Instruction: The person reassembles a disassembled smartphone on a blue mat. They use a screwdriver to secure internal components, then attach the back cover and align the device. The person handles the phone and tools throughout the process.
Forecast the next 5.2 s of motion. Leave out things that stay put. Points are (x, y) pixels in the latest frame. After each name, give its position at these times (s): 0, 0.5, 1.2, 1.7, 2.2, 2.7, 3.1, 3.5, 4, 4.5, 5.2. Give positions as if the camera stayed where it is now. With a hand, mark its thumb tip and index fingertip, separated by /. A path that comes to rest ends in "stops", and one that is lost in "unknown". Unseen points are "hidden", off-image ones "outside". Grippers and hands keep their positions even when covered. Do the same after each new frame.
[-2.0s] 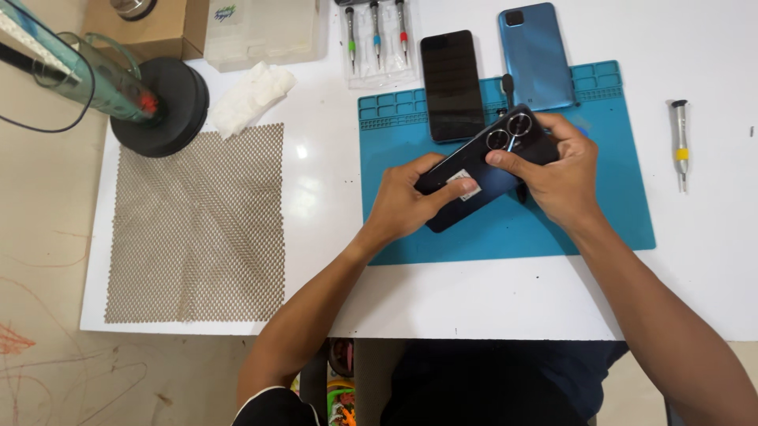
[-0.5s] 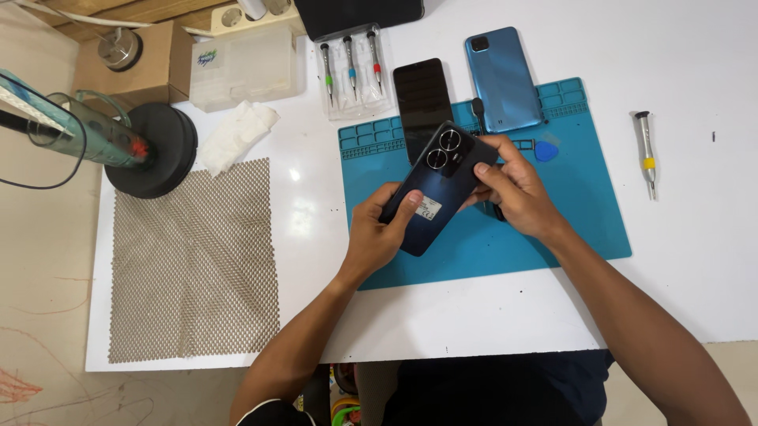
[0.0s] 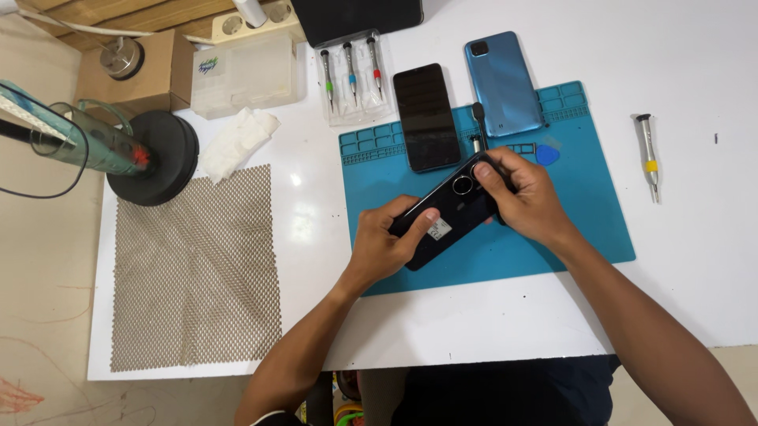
dark phone with two camera rings and white sticker: (450, 211) (453, 215) (454, 215) (460, 212) (464, 188) (452, 174) (337, 169) (332, 178) (333, 178) (333, 180) (340, 181)
left hand: (435, 215)/(434, 218) (441, 216)/(438, 219) (438, 214)/(434, 221) (439, 204)/(437, 220) (431, 207)/(437, 194) (417, 202)/(432, 191) (327, 193)/(325, 180) (322, 194)/(320, 186) (324, 201)/(310, 180) (329, 195)/(304, 168) (340, 197)/(314, 173)
right hand: (479, 169)/(471, 176) (480, 173)/(479, 183) (471, 186)/(479, 191) (475, 180)/(482, 183) (491, 164)/(496, 148) (463, 173)/(456, 179) (461, 184)/(450, 177) (455, 181)/(449, 178) (464, 167)/(461, 165) (479, 158)/(480, 153) (508, 118)/(540, 89)

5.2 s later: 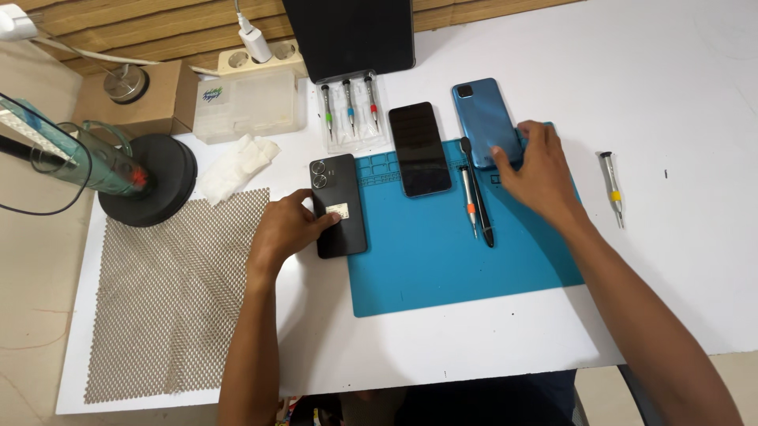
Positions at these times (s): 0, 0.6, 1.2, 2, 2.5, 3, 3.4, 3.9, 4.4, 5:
blue-grey phone with black screen: (419, 149) (424, 147) (429, 131) (463, 176) (464, 188) (537, 155) (546, 161) (574, 154) (580, 156) (560, 169)
black cleaning brush: (477, 193) (477, 193) (477, 193) (477, 193) (477, 193) (477, 193) (477, 193) (494, 200) (515, 231) (469, 211)
left hand: (338, 220)/(312, 197) (433, 162)/(392, 153) (437, 147)/(414, 129) (470, 240)/(453, 187) (480, 275)/(452, 191) (472, 247)/(466, 211) (474, 213)/(461, 201) (478, 214)/(462, 206) (499, 201)/(489, 190) (500, 183)/(496, 181)
right hand: (497, 154)/(524, 130) (471, 143)/(513, 117) (480, 151)/(501, 124) (456, 195)/(455, 149) (454, 214)/(466, 157) (511, 160)/(557, 104) (508, 164)/(557, 107) (528, 155)/(586, 99) (533, 157)/(589, 103) (507, 172)/(562, 112)

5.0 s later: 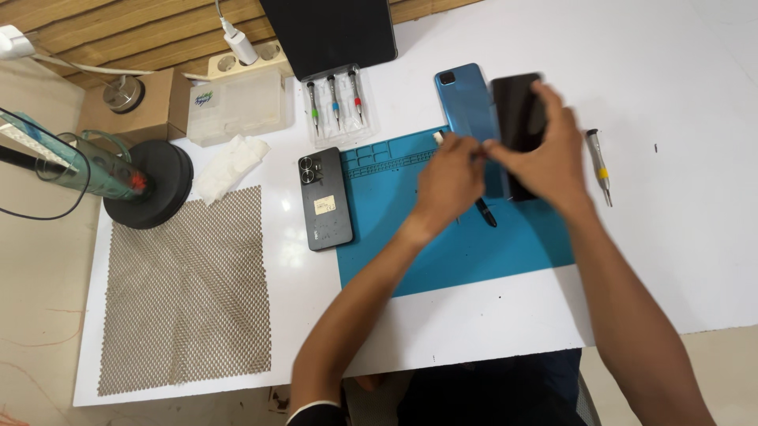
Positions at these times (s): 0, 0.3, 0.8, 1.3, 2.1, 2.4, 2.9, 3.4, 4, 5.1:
dark phone with two camera rings and white sticker: (326, 199) (326, 199) (325, 199) (354, 200) (417, 208) (421, 209) (410, 210) (411, 210) (413, 205) (415, 196)
blue-grey phone with black screen: (521, 136) (413, 199) (381, 209) (340, 209) (340, 209) (340, 209) (340, 209) (340, 209) hidden hidden
small black SIM tray: hidden hidden hidden hidden (371, 200) (361, 196) (343, 189) (348, 196) (354, 197) hidden
left hand: (481, 160)/(477, 157) (376, 161)/(369, 147) (351, 194)/(303, 200) (365, 193)/(336, 197) (414, 220)/(406, 190) (355, 203)/(380, 202) (350, 200)/(340, 182) (351, 201)/(340, 200) (358, 203)/(349, 208) (362, 200)/(364, 193)
right hand: (486, 148)/(536, 82) (409, 222)/(428, 154) (391, 231)/(408, 184) (392, 224)/(398, 181) (413, 246)/(417, 157) (412, 247)/(415, 157) (399, 251)/(413, 157) (398, 252)/(412, 161) (401, 247)/(415, 162) (410, 239)/(399, 168)

